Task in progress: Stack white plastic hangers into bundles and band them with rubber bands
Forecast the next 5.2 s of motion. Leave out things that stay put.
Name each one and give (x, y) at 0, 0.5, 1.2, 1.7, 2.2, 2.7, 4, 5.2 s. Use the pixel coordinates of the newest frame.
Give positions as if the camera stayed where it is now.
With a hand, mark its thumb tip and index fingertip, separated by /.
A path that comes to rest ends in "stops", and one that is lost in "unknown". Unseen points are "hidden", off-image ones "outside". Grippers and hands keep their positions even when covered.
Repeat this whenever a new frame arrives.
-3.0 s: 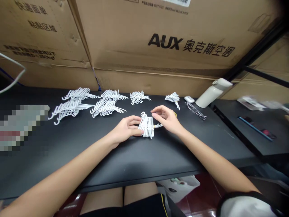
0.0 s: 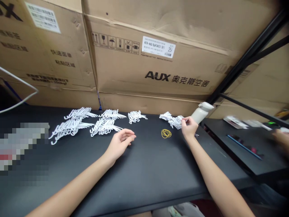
banded bundle of white hangers: (177, 122) (177, 123) (178, 130) stops
loose pile of white hangers: (104, 127) (104, 127) (104, 127) (104, 127) (108, 126) (117, 135) (115, 137) (107, 137)
left hand: (138, 136)/(134, 135) (132, 136)/(131, 135) (128, 137)/(128, 136) (123, 133)/(125, 132) (111, 127)/(110, 124) (119, 138)/(119, 130) (119, 141)/(123, 129) (118, 141)/(118, 135)
right hand: (184, 120)/(182, 121) (179, 122)/(181, 126) (184, 137)/(183, 138) (143, 141)/(141, 136) (123, 138)/(122, 131) (123, 138)/(121, 137) (141, 124)/(139, 124) (125, 139)/(123, 136)

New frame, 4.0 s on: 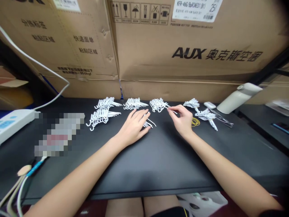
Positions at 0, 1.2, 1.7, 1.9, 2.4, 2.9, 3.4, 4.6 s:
aligned stack of white hangers: hidden (150, 119) (140, 112) (140, 112) (148, 118) stops
white plastic hanger: hidden hidden (146, 119) (151, 118) (161, 113) (158, 116) (152, 119) hidden
left hand: (149, 127)/(151, 115) (152, 126)/(149, 121) (141, 112)/(138, 108) (143, 115)/(140, 109) (151, 126)/(149, 117) (152, 130)/(149, 118) (151, 128)/(149, 118) (151, 124)/(148, 115)
right hand: (170, 110)/(168, 110) (158, 125)/(157, 122) (154, 123)/(154, 124) (159, 122)/(159, 124) (171, 116)/(171, 117) (167, 119)/(169, 120) (163, 123)/(164, 124) (160, 121)/(160, 121)

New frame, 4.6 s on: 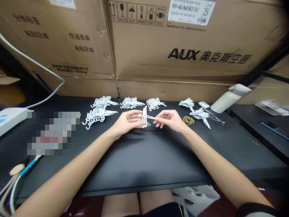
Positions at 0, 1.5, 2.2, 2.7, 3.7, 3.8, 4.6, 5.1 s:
aligned stack of white hangers: (144, 118) (136, 112) (140, 116) (143, 120) (143, 121) (143, 121) (141, 122) (135, 115)
white plastic hanger: hidden (147, 120) (161, 105) (147, 119) hidden hidden hidden hidden
left hand: (146, 123)/(144, 114) (140, 110)/(139, 108) (144, 119)/(143, 114) (147, 122)/(144, 117) (147, 123)/(146, 117) (146, 123)/(145, 116) (148, 125)/(145, 109) (141, 112)/(139, 105)
right hand: (156, 119)/(156, 120) (158, 123)/(157, 124) (169, 111)/(170, 113) (158, 121)/(158, 123) (153, 124)/(151, 124) (153, 124)/(152, 124) (152, 125)/(150, 125) (153, 119)/(150, 117)

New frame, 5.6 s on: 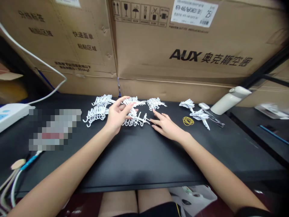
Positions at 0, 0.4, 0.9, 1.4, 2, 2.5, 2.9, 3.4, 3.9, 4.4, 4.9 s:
aligned stack of white hangers: (131, 108) (131, 110) (141, 121) (142, 121) (141, 122) (141, 121) (142, 123) (141, 122) (132, 116) (131, 115) (134, 116)
white plastic hanger: (144, 119) (153, 117) (155, 114) (146, 121) hidden hidden hidden hidden hidden hidden hidden
white plastic hanger: hidden hidden hidden hidden hidden hidden hidden hidden hidden (147, 121) (152, 116)
left hand: (134, 104)/(130, 98) (136, 105)/(133, 98) (147, 122)/(147, 113) (148, 122)/(147, 109) (147, 122)/(147, 112) (146, 121)/(146, 110) (147, 123)/(148, 111) (148, 118)/(149, 110) (135, 105)/(136, 105) (134, 105)/(136, 104) (140, 111)/(142, 111)
right hand: (154, 126)/(150, 121) (163, 118)/(162, 121) (165, 115)/(165, 116) (158, 124)/(157, 124) (154, 123)/(152, 124) (152, 122)/(151, 122) (150, 124)/(149, 128) (148, 126)/(148, 129) (149, 125)/(147, 119) (156, 123)/(155, 126) (160, 121)/(159, 121)

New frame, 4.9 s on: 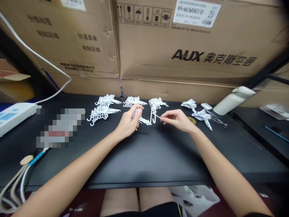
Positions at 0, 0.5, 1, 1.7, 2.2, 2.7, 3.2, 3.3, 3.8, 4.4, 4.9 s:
aligned stack of white hangers: (136, 115) (140, 119) (140, 120) (131, 111) (130, 112) (135, 115) (137, 116) (137, 116) (139, 117) (141, 121) (145, 124)
white plastic hanger: (154, 115) (143, 122) hidden hidden hidden hidden hidden hidden hidden hidden hidden
white plastic hanger: hidden hidden hidden hidden (146, 118) (154, 115) (153, 113) (153, 111) (147, 117) hidden hidden
left hand: (142, 111)/(144, 111) (145, 115)/(147, 112) (145, 113)/(147, 112) (130, 100)/(133, 100) (131, 103)/(133, 100) (141, 108)/(142, 106) (143, 111)/(144, 108) (143, 111)/(144, 108) (144, 113)/(145, 110) (146, 115)/(147, 113) (145, 113)/(149, 114)
right hand: (161, 120)/(160, 121) (153, 127)/(152, 128) (151, 126)/(151, 127) (151, 127)/(148, 118) (155, 125)/(151, 123) (163, 118)/(164, 116) (163, 116)/(164, 112) (164, 114)/(166, 110) (157, 120)/(158, 116) (151, 123)/(149, 125) (150, 126)/(148, 130)

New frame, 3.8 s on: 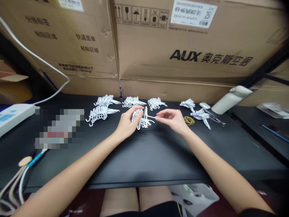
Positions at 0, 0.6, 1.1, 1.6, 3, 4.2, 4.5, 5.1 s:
aligned stack of white hangers: (138, 117) (140, 121) (144, 123) (142, 124) (143, 128) (129, 117) (128, 118) (130, 119)
left hand: (143, 113)/(144, 110) (145, 115)/(146, 113) (144, 112)/(148, 113) (143, 112)/(147, 115) (149, 116)/(152, 117) (133, 107)/(132, 110) (132, 107)/(130, 110) (136, 110)/(134, 114)
right hand: (156, 120)/(157, 116) (150, 123)/(148, 125) (149, 125)/(147, 130) (149, 126)/(147, 131) (148, 129)/(147, 133) (149, 124)/(148, 115) (144, 134)/(142, 118) (161, 119)/(160, 119)

